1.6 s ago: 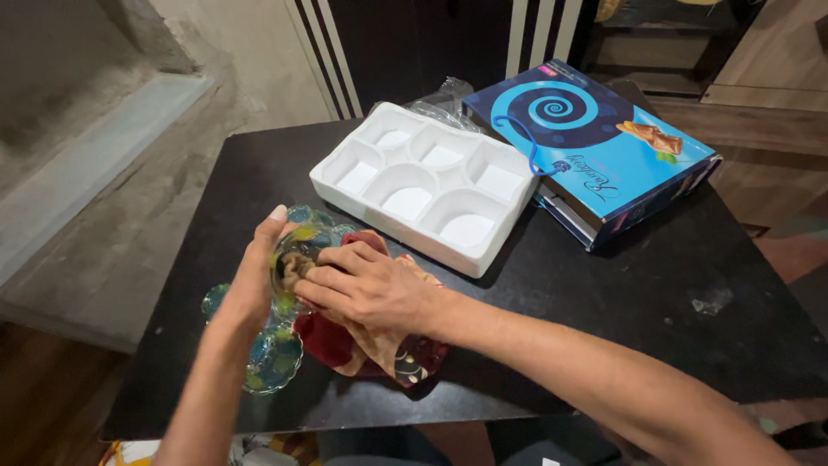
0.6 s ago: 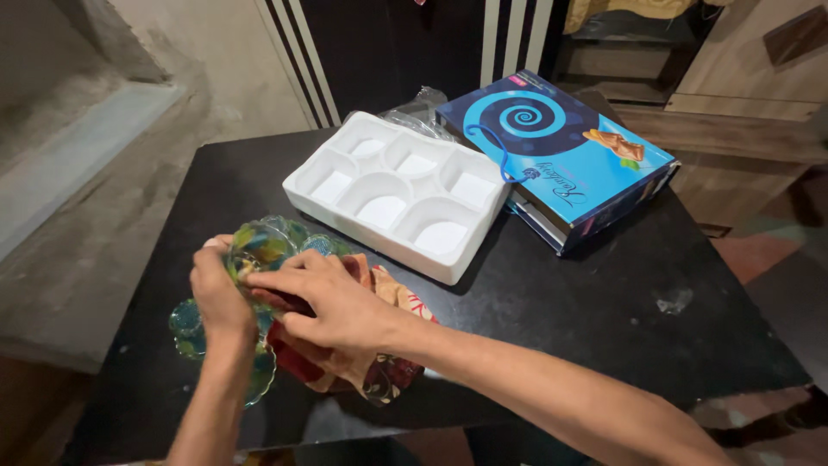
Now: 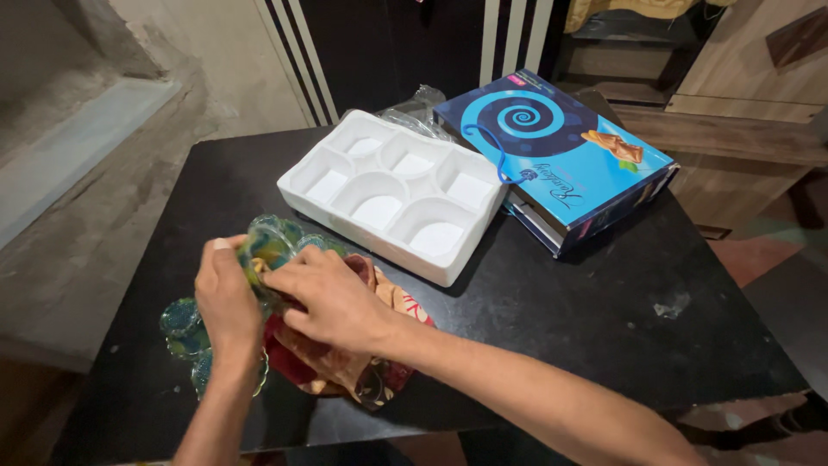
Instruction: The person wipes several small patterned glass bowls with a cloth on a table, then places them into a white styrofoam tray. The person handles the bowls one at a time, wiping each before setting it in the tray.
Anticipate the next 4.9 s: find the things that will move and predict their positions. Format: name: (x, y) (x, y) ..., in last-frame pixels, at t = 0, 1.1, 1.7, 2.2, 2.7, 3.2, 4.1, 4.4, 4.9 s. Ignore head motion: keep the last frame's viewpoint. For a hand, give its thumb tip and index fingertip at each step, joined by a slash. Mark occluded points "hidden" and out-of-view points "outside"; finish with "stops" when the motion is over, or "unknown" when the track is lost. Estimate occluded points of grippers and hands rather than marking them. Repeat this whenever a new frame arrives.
patterned glass bowl: (265, 265) (274, 271) (280, 263) (280, 269) (269, 265) (283, 253) (267, 256) (270, 252) (287, 253)
red and beige patterned cloth: (349, 344) (344, 349) (354, 355) (351, 349) (344, 357) (343, 317) (343, 324) (350, 322) (359, 333)
left hand: (218, 247)/(250, 245) (233, 239)/(274, 258) (249, 236)/(276, 250) (249, 245)/(267, 245) (227, 233)/(273, 231) (246, 254)/(267, 270) (254, 280)/(268, 273) (242, 275)/(255, 271) (271, 267)/(264, 260)
right hand: (288, 315)/(263, 284) (293, 335)/(274, 294) (296, 312)/(283, 274) (296, 319)/(291, 300) (288, 293)/(281, 258) (347, 221)/(338, 191) (266, 273)/(281, 213) (289, 280)/(294, 231) (328, 270)/(324, 249)

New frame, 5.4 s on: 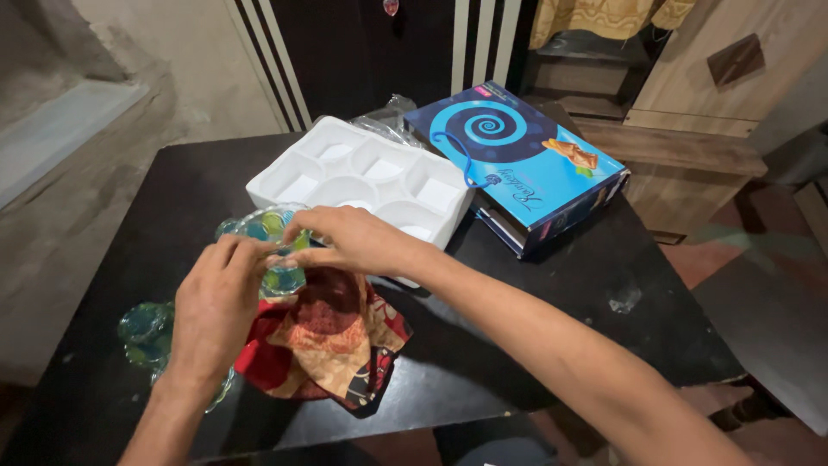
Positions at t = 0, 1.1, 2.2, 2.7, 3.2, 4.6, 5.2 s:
patterned glass bowl: (277, 233) (287, 142) (289, 165) (288, 165) (285, 165) stops
left hand: (266, 268)/(272, 248) (267, 182)/(239, 153) (270, 177)/(257, 172) (271, 175)/(254, 170) (269, 174)/(254, 164) (258, 182)/(258, 175) (236, 193)/(246, 177)
right hand: (290, 266)/(285, 237) (296, 179)/(299, 168) (301, 200)/(309, 183) (301, 194)/(309, 181) (294, 190)/(296, 181) (286, 198)/(287, 195) (295, 217)/(282, 200)

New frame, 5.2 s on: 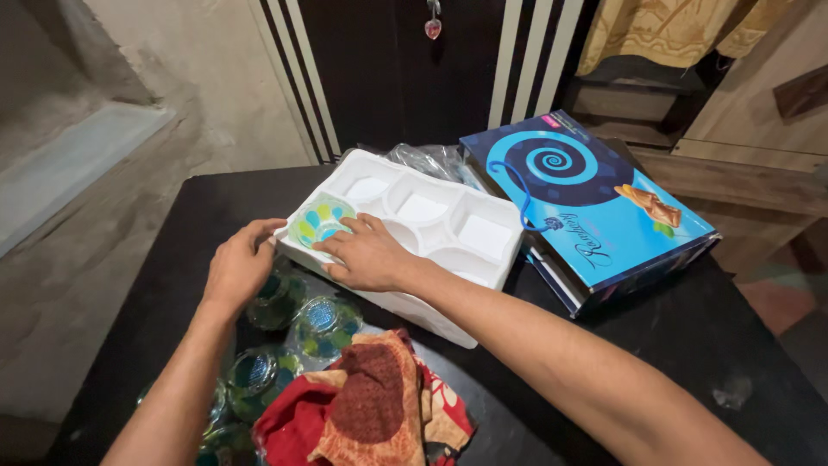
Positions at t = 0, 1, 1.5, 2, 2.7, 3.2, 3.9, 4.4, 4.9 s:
patterned glass bowl: (273, 298) (285, 293) (266, 290) (303, 256) (369, 245) (406, 228) (386, 252) (379, 251) (378, 251)
left hand: (269, 240)/(280, 221) (293, 300)/(279, 260) (282, 296)/(249, 257) (310, 264)/(266, 248) (386, 277)/(345, 232) (397, 270)/(365, 204) (379, 284)/(357, 229) (375, 283)/(350, 236) (373, 278)/(356, 235)
right hand: (331, 269)/(317, 247) (324, 275)/(313, 246) (318, 270)/(296, 240) (324, 246)/(312, 237) (405, 225)/(379, 224) (433, 232)/(416, 214) (406, 233)/(395, 216) (396, 234)/(394, 216) (397, 232)/(395, 218)

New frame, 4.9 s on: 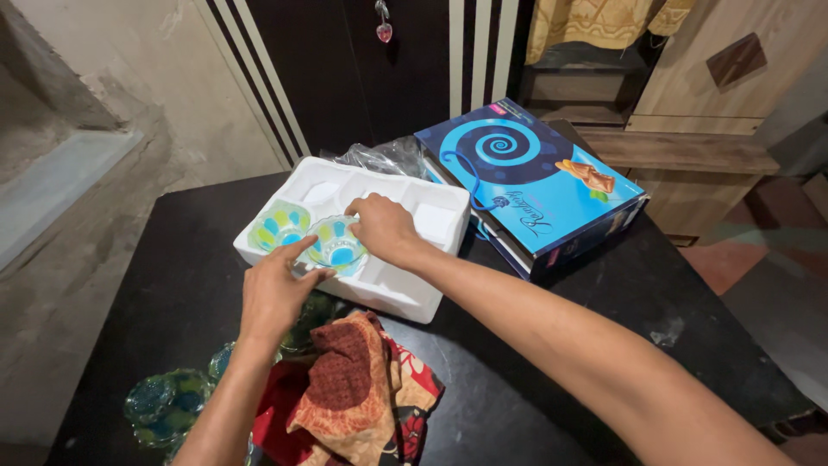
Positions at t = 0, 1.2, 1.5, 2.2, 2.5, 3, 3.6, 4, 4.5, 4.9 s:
left hand: (331, 272)/(311, 234) (310, 280)/(324, 264) (321, 273)/(322, 264) (314, 273)/(313, 258) (318, 270)/(315, 255) (324, 270)/(309, 243) (317, 277)/(316, 259) (321, 291)/(319, 269) (305, 263)/(274, 235) (288, 264)/(272, 248)
right hand: (353, 229)/(351, 216) (345, 232)/(347, 218) (360, 229)/(352, 216) (356, 236)/(354, 233) (349, 243)/(330, 232) (335, 273)/(329, 256) (334, 277)/(327, 256) (335, 278)/(350, 273) (325, 277)/(314, 239) (311, 274)/(303, 243)

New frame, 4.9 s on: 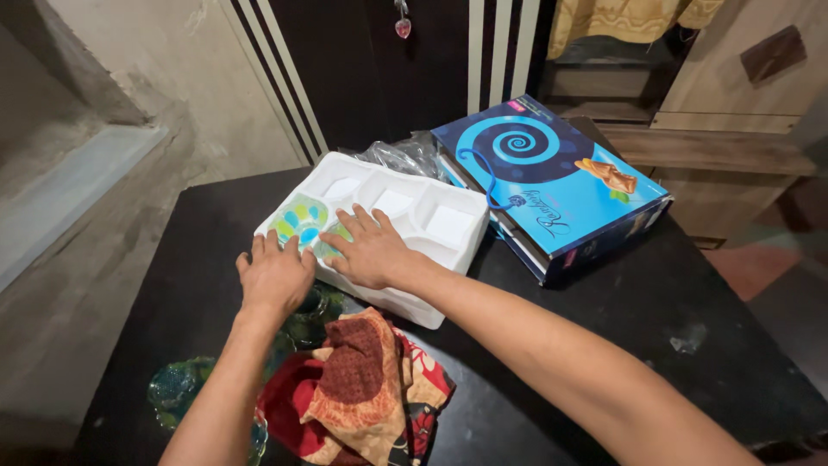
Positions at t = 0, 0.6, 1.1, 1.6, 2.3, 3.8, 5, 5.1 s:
patterned glass bowl: (241, 440) (241, 440) (241, 440) (241, 440) (241, 440) (232, 339) (400, 248) (407, 253)
left hand: (308, 254)/(293, 238) (308, 280)/(279, 251) (258, 348)/(221, 306) (213, 374)/(197, 342) (180, 435)/(156, 403) (194, 350)/(195, 328) (378, 252)/(367, 245) (386, 262)/(377, 256)
right hand: (329, 263)/(322, 233) (312, 276)/(300, 246) (273, 334)/(242, 300) (269, 373)/(237, 336) outside/(197, 418) (227, 319)/(240, 325) (401, 302)/(402, 202) (410, 308)/(410, 209)

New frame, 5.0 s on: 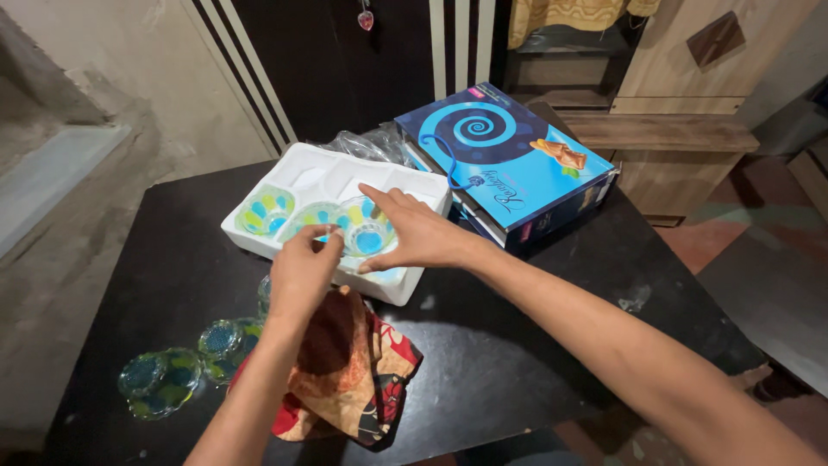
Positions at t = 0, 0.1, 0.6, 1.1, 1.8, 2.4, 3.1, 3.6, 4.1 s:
patterned glass bowl: (366, 229) (374, 234) (381, 250) (381, 250) (388, 249) (387, 248) (387, 251) (375, 254) (382, 251)
left hand: (341, 230)/(332, 226) (350, 240)/(342, 237) (358, 250)/(337, 231) (362, 252)/(344, 238) (367, 245)/(357, 221) (367, 239)/(352, 227) (366, 246)/(354, 235) (342, 250)/(342, 243) (346, 260)/(352, 245)
right hand: (365, 276)/(363, 182) (375, 282)/(371, 189) (392, 290)/(382, 212) (390, 283)/(387, 214) (396, 280)/(394, 219) (398, 274)/(385, 223) (402, 274)/(390, 220) (378, 259)/(368, 252) (379, 295)/(381, 273)

